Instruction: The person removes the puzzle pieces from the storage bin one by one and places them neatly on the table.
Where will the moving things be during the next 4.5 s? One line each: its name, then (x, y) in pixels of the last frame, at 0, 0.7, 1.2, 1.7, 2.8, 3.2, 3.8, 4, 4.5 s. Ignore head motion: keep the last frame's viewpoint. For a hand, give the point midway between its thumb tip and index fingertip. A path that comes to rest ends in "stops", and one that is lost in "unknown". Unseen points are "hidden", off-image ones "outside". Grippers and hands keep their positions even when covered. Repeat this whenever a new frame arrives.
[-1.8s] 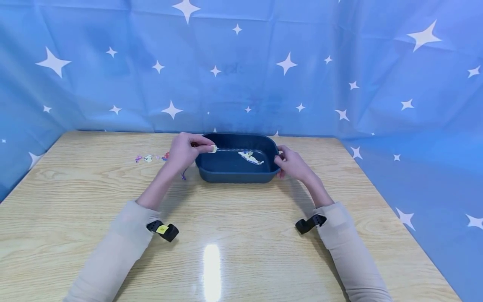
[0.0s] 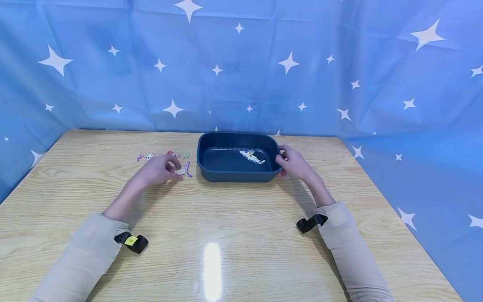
left hand: (186, 174) (180, 172) (180, 168) (179, 167) (210, 148) (232, 149) (250, 151) (251, 151) (255, 154)

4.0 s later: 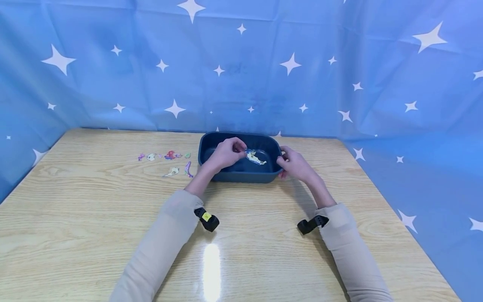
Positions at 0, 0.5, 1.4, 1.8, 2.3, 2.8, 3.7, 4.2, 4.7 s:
large white and blue puzzle piece: (254, 159) (254, 158) (251, 158) (250, 159) (251, 154) (246, 144) (204, 140) (177, 156) (156, 171)
left hand: (252, 151) (256, 155) (252, 164) (252, 165) (250, 157) (247, 151) (208, 149) (180, 164) (157, 178)

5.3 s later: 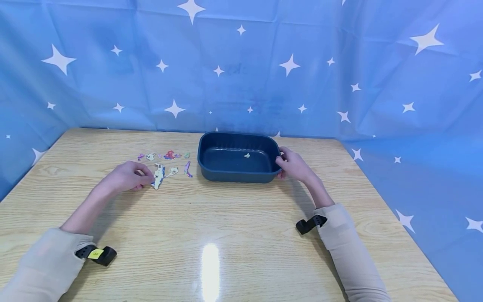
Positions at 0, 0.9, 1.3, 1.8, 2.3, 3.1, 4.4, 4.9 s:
left hand: (159, 180) (161, 170) (179, 158) (209, 150) (240, 150) (255, 153) (251, 164) (255, 153)

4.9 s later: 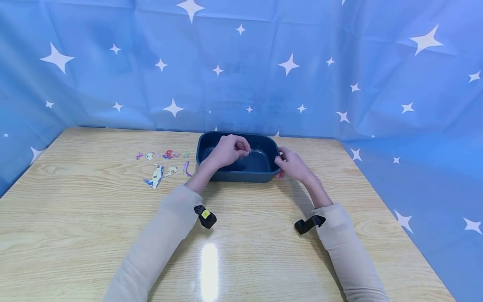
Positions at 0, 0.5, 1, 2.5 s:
tiny pale yellow puzzle piece: (247, 153) (227, 151) (201, 151) (140, 171)
left hand: (254, 152) (233, 150) (205, 151) (144, 173)

